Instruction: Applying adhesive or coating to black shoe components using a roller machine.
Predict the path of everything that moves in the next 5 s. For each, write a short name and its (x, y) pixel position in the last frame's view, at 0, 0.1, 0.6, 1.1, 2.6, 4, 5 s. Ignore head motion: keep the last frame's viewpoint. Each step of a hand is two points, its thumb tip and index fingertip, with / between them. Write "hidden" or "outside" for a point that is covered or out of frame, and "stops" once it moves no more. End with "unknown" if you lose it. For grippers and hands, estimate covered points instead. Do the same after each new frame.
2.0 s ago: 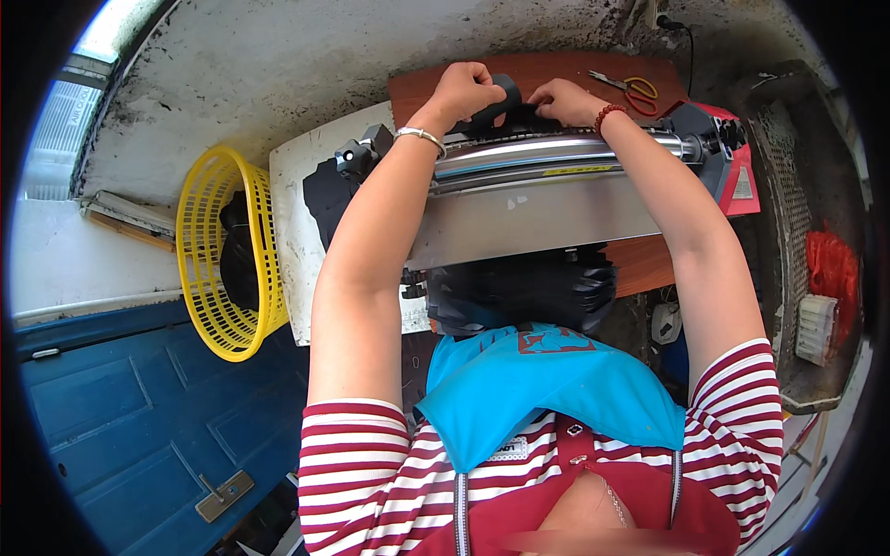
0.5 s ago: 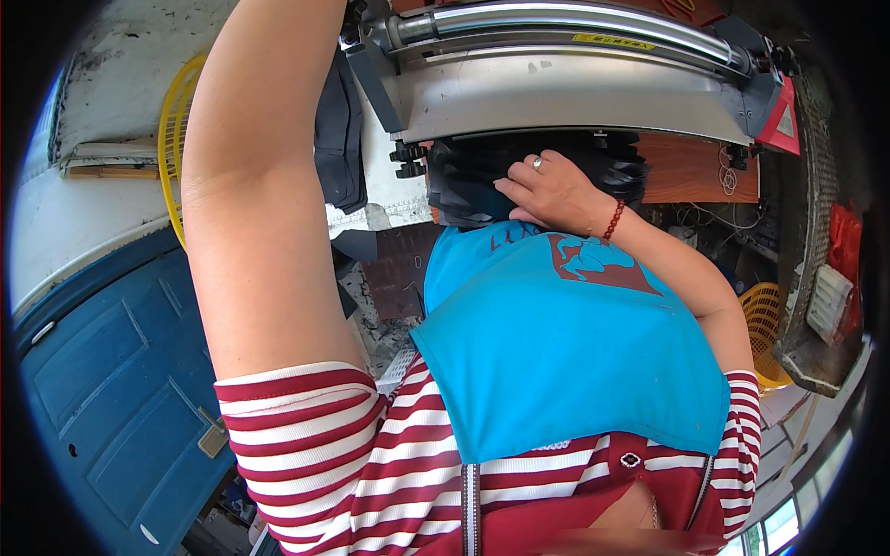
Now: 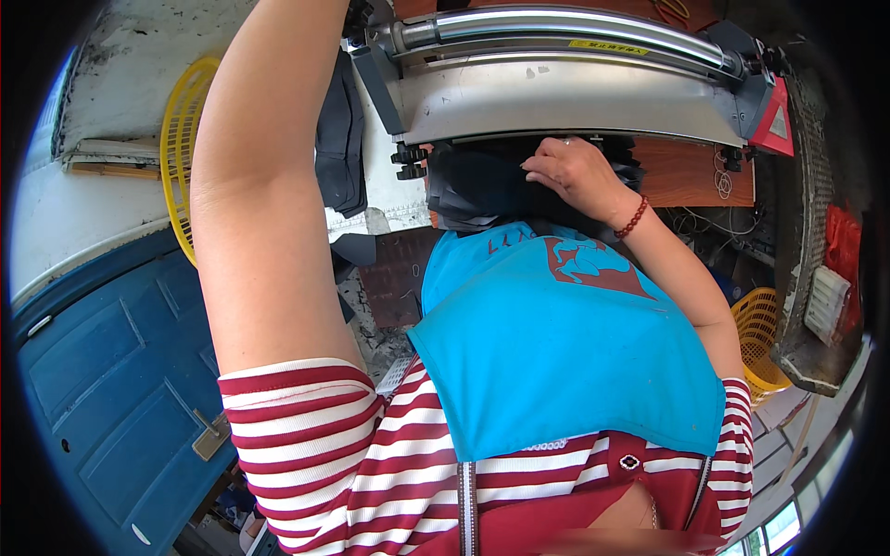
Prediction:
bunch of black shoe pieces: (452, 4) (453, 4) outside outside outside outside outside
left hand: outside outside outside outside/(489, 4) outside outside outside
right hand: (532, 179)/(528, 169) (528, 180)/(524, 167) (523, 179)/(518, 165) (580, 88)/(582, 84) (509, 195)/(502, 177) (525, 195)/(521, 174) (521, 189)/(524, 169)

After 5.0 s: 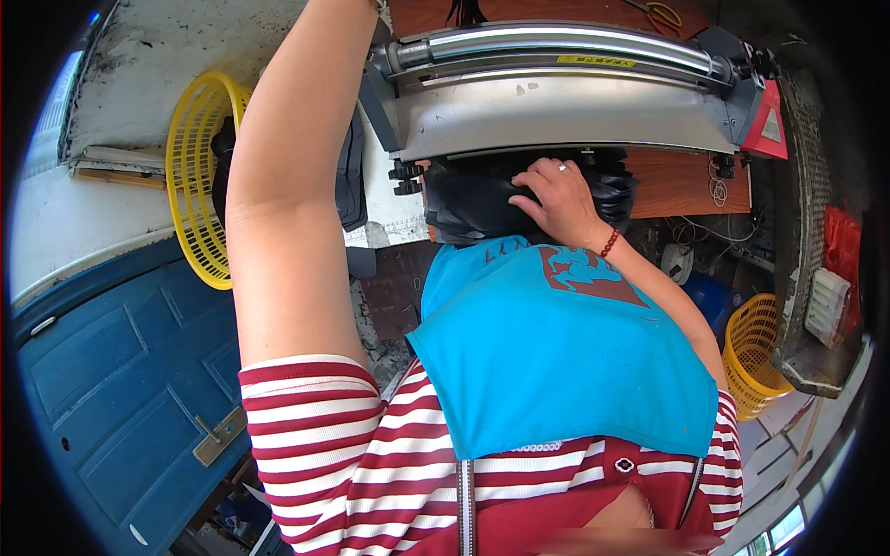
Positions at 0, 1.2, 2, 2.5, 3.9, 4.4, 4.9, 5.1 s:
bunch of black shoe pieces: (464, 11) (467, 10) (467, 11) (474, 8) (473, 10) outside outside (499, 3)
black shoe piece: hidden hidden hidden hidden hidden (545, 174) (576, 145) (579, 120)
left hand: outside outside outside outside outside outside (527, 22)/(497, 32) (504, 13)/(494, 20)
right hand: (515, 203)/(517, 184) (517, 205)/(514, 187) (537, 206)/(534, 193) (528, 210)/(525, 196) (527, 218)/(516, 210) (561, 167)/(562, 157) (574, 95)/(578, 91) (597, 98)/(602, 92)

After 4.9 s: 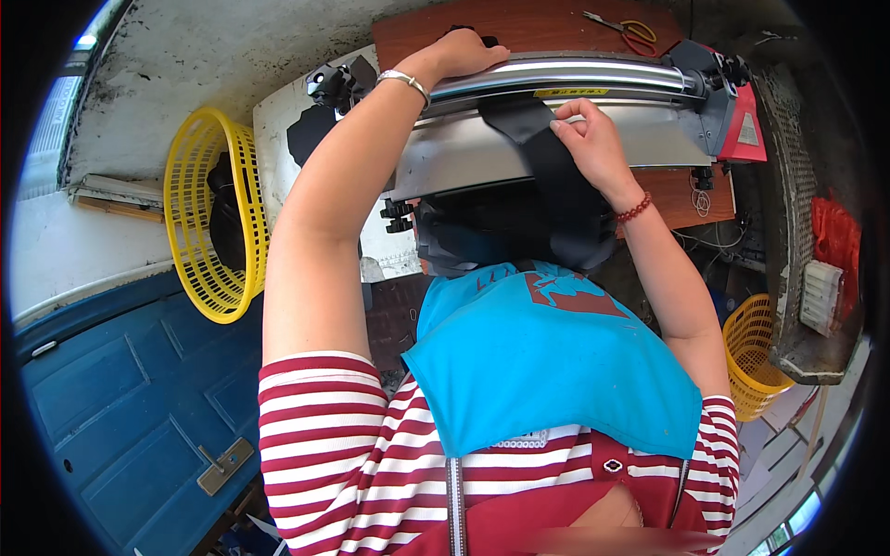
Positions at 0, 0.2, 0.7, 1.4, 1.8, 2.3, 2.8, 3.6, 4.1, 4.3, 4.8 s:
bunch of black shoe pieces: (470, 35) (478, 39) (457, 56) (421, 47) (455, 36) (477, 54) (434, 50) (458, 36) (464, 35) (474, 45) (340, 37)
black shoe piece: (556, 174) (558, 148) (546, 101) hidden hidden hidden hidden hidden hidden hidden hidden
black shoe piece: hidden hidden hidden (533, 200) (557, 174) (554, 114) (510, 41) hidden hidden hidden hidden
black shoe piece: hidden hidden hidden hidden hidden hidden hidden (564, 174) (562, 109) (543, 46) hidden
left hand: (505, 56)/(478, 67) (484, 47)/(474, 55) outside outside (503, 59)/(484, 64) outside outside (498, 60)/(478, 66) outside outside outside
right hand: (552, 125)/(556, 121) (574, 127)/(579, 120) (504, 249)/(502, 238) (552, 190)/(554, 184) (546, 119)/(550, 114) (514, 247)/(513, 234) (506, 252)/(501, 244) (555, 126)/(556, 120) (586, 153)/(590, 151) (536, 223)/(538, 212) (498, 247)/(482, 226)

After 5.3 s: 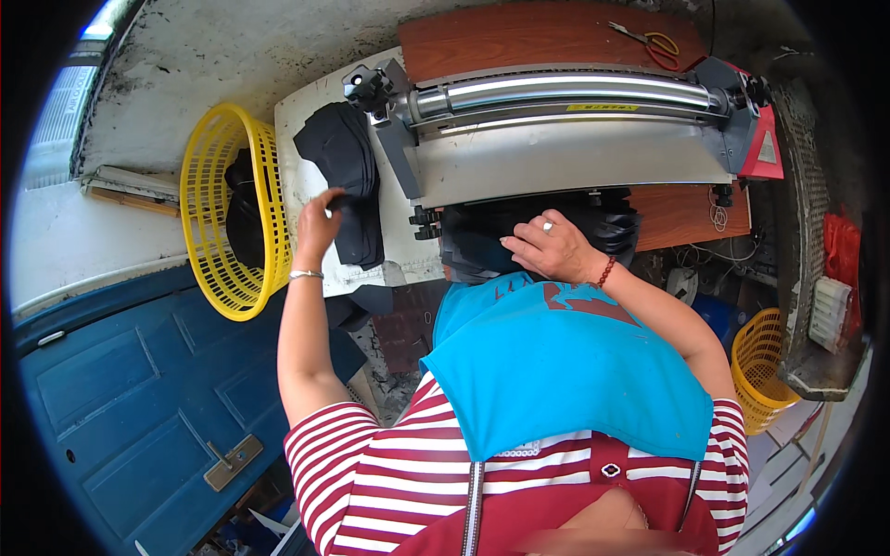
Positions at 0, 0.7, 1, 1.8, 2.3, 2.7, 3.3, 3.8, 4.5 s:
bunch of black shoe pieces: (348, 174) (375, 201) stops
black shoe piece: hidden hidden hidden hidden (575, 196) (579, 182) (574, 61) hidden hidden
black shoe piece: hidden hidden hidden hidden hidden hidden hidden (568, 201) (569, 127)
left hand: (333, 210)/(338, 188) (337, 235)/(328, 215) (310, 208)/(312, 197) (365, 169)/(373, 153) (514, 75)/(507, 64) (533, 59)/(509, 75) outside (485, 3)/(500, 1) (476, 10)/(479, 17)
right hand: (518, 256)/(506, 242) (511, 251)/(506, 245) (510, 235)/(513, 227) (512, 237)/(515, 228) (586, 164)/(585, 164) (586, 133)/(590, 127) (524, 252)/(529, 239) (582, 184)/(580, 175) (538, 234)/(541, 226)

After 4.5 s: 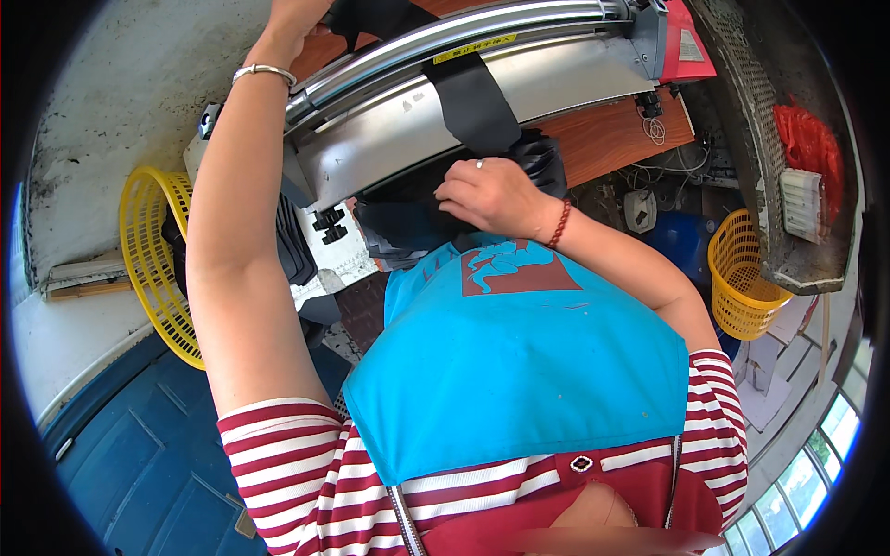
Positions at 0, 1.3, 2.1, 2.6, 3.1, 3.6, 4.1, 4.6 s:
black shoe piece: hidden (480, 138) (419, 15) hidden hidden hidden hidden hidden
bunch of black shoe pieces: (342, 22) (377, 30) (350, 27) (367, 38) (337, 46) (352, 34) (304, 42) (342, 44)
black shoe piece: hidden hidden hidden (467, 160) (446, 106) (402, 24) hidden hidden
black shoe piece: hidden hidden hidden hidden hidden hidden (470, 164) (456, 113)
left hand: outside/(336, 3) (376, 45)/(373, 46) outside (362, 39)/(356, 52) (348, 17)/(350, 20) outside outside (356, 29)/(353, 35)
right hand: (448, 201)/(447, 191) (465, 88)/(468, 79) (434, 231)/(430, 218) (460, 130)/(461, 113) (472, 135)/(476, 117) (440, 227)/(439, 222) (464, 130)/(462, 124) (475, 128)/(474, 117)

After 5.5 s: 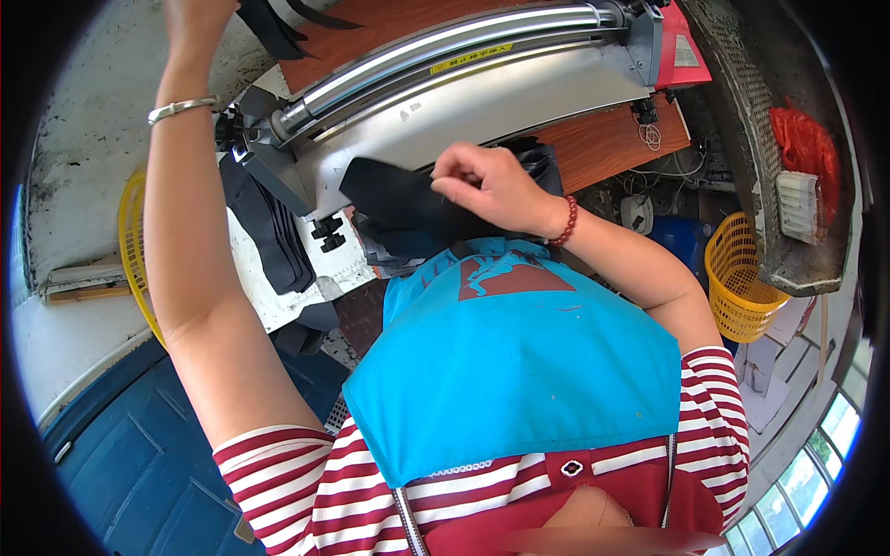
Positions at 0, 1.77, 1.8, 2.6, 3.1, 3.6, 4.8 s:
bunch of black shoe pieces: (281, 25) (307, 44) (311, 44) (372, 31) (343, 28) (329, 29) (364, 28)
black shoe piece: hidden (429, 218) (429, 217) (478, 146) (461, 76) (375, 23) hidden
black shoe piece: hidden hidden hidden hidden (418, 207) (415, 237) (441, 71)
left hand: outside outside outside (380, 48)/(365, 65) outside outside outside
right hand: (439, 187)/(441, 179) (446, 207)/(443, 202) (448, 205)/(445, 199) (458, 86)/(460, 81) (441, 206)/(443, 184) (444, 231)/(428, 228) (438, 232)/(442, 227)

